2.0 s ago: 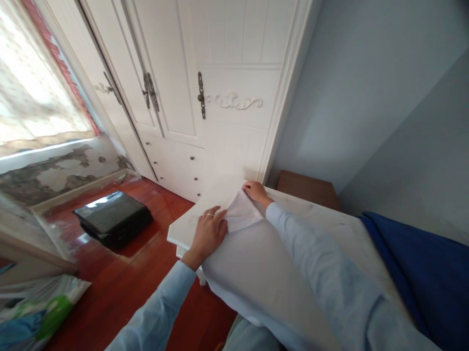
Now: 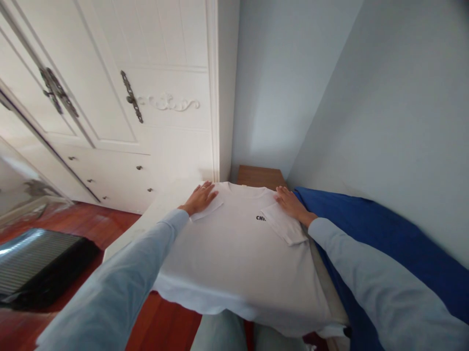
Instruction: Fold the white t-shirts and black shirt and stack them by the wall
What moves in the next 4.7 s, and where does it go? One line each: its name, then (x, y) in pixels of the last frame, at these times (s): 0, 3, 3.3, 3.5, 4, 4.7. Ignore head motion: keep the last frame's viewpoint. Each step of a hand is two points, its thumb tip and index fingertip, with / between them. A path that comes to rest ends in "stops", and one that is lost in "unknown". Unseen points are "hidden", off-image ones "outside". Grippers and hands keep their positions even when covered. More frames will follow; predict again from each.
white t-shirt: (243, 250) (236, 349) outside (245, 315) (243, 218) (241, 223)
left hand: (216, 192)/(215, 185) outside outside (116, 328)/(123, 319) (204, 178)/(198, 183) (201, 188)/(194, 193)

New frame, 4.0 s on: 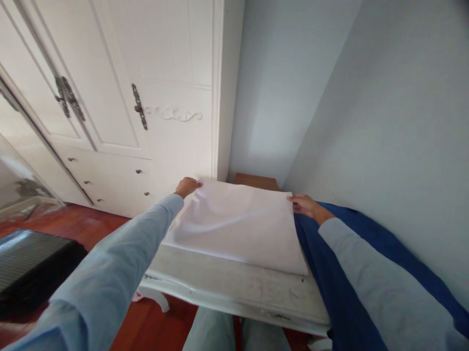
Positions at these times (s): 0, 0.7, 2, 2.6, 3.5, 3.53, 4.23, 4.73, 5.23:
left hand: (202, 185)/(196, 189) (199, 194)/(192, 198) (172, 227)/(173, 222) (173, 227)/(172, 221) (170, 228)/(167, 223) (170, 227)/(167, 223) (173, 220)/(169, 217) (197, 198)/(194, 196) (199, 186)/(197, 183)
right hand: (287, 199)/(289, 199) (283, 206)/(285, 203) (302, 265)/(300, 254) (298, 265)/(297, 245) (301, 274)/(301, 254) (301, 275)/(301, 254) (303, 264)/(300, 247) (286, 213)/(285, 209) (286, 206)/(286, 199)

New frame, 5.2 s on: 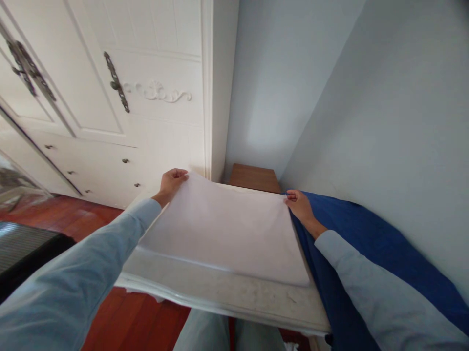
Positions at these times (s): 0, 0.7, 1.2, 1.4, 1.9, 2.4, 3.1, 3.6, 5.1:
left hand: (189, 178)/(187, 175) (209, 216)/(210, 201) (212, 210)/(209, 198) (209, 209)/(207, 198) (193, 210)/(192, 198) (193, 210)/(191, 198) (193, 209)/(191, 198) (192, 209)/(191, 198) (156, 237)/(152, 236)
right hand: (285, 200)/(285, 193) (223, 216)/(223, 201) (240, 212)/(243, 202) (256, 209)/(259, 199) (256, 208)/(260, 199) (254, 208)/(257, 199) (272, 243)/(273, 227) (276, 243)/(280, 224) (202, 303)/(208, 282)

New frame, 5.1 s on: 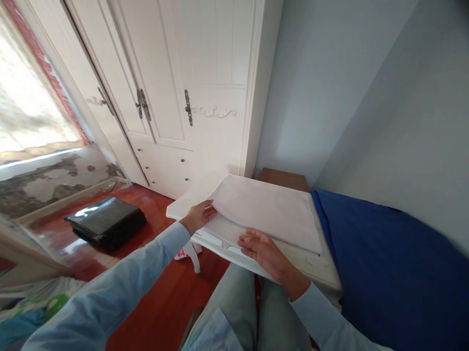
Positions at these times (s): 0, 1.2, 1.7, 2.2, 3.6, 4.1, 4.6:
white t-shirt: (262, 212) (247, 204) (248, 206) (254, 204) outside (443, 248) (405, 253)
left hand: (212, 203)/(210, 202) (200, 194)/(197, 190) (201, 195)/(198, 189) (207, 182)/(206, 180) unknown
right hand: (243, 239)/(245, 232) (299, 212)/(294, 212) (280, 191)/(282, 192) (289, 179)/(283, 177) outside outside outside

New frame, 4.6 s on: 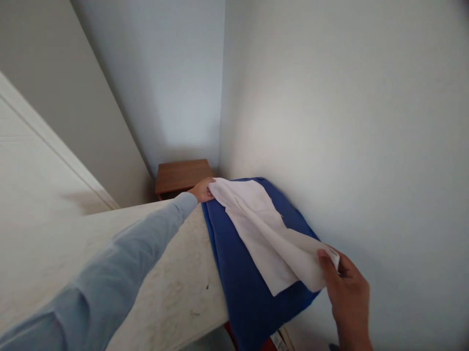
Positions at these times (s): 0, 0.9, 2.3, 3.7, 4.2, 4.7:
white t-shirt: (267, 236) (265, 236) (259, 253) (262, 247) (265, 249) (257, 250)
left hand: (217, 181)/(215, 180) (267, 257)/(262, 261) (239, 319)/(241, 306) unknown
right hand: (319, 250)/(320, 247) (309, 245)/(306, 238) (284, 218)/(283, 220) (252, 184)/(255, 181) (253, 182)/(256, 180) (271, 208)/(276, 207)

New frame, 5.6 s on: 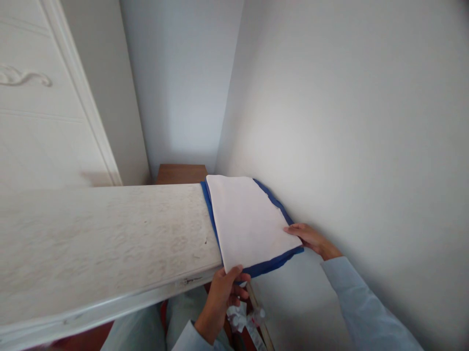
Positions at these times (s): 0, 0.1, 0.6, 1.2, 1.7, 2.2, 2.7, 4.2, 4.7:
white t-shirt: (249, 221) (249, 221) (250, 223) (247, 229) (247, 217) (247, 227) (248, 226) (235, 217) (235, 217)
left hand: (244, 263)/(241, 269) (244, 263)/(242, 269) (236, 267)/(232, 294) (242, 229)/(238, 214) (244, 232)/(241, 212) (244, 231)/(240, 216) (242, 233)/(240, 217) (140, 197)/(145, 206) (143, 201)/(146, 206)
right hand: (284, 231)/(286, 234) (284, 234)/(285, 237) (287, 234)/(292, 234) (214, 190)/(215, 184) (201, 182)/(207, 186) (210, 186)/(211, 183) (239, 186)/(238, 187) (151, 195)/(153, 202) (143, 199)/(146, 205)

